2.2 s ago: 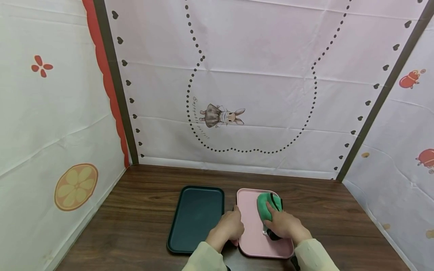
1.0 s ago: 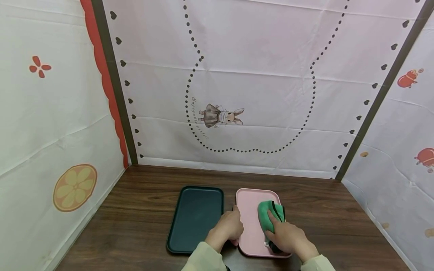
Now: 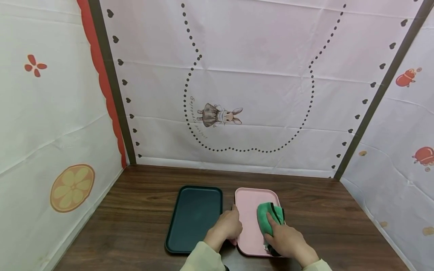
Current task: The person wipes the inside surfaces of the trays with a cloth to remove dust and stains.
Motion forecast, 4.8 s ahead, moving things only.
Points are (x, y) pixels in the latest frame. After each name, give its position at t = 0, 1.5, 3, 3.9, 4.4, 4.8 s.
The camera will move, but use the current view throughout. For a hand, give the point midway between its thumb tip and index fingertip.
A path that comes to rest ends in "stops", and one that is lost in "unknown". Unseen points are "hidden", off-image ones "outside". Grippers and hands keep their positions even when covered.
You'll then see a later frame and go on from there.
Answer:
green cloth with black trim: (271, 222) (261, 222) (252, 220) (251, 217) (250, 214) (249, 211)
right hand: (255, 223) (246, 222) (236, 222) (237, 218) (236, 215) (235, 212)

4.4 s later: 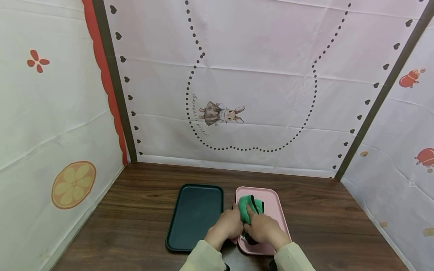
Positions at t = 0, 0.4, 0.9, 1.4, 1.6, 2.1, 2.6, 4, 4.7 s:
green cloth with black trim: (251, 213) (250, 210) (250, 207) (249, 205) (250, 203) (249, 203) (251, 202) (259, 202) (262, 203)
right hand: (236, 214) (236, 211) (236, 208) (236, 205) (236, 204) (236, 203) (238, 202) (247, 202) (249, 202)

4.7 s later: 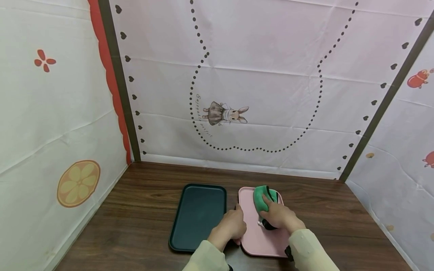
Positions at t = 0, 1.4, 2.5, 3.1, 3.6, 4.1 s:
green cloth with black trim: (265, 203) (278, 198) (299, 201) (299, 203) stops
right hand: (252, 203) (265, 194) (286, 196) (290, 194) (290, 198) (287, 199)

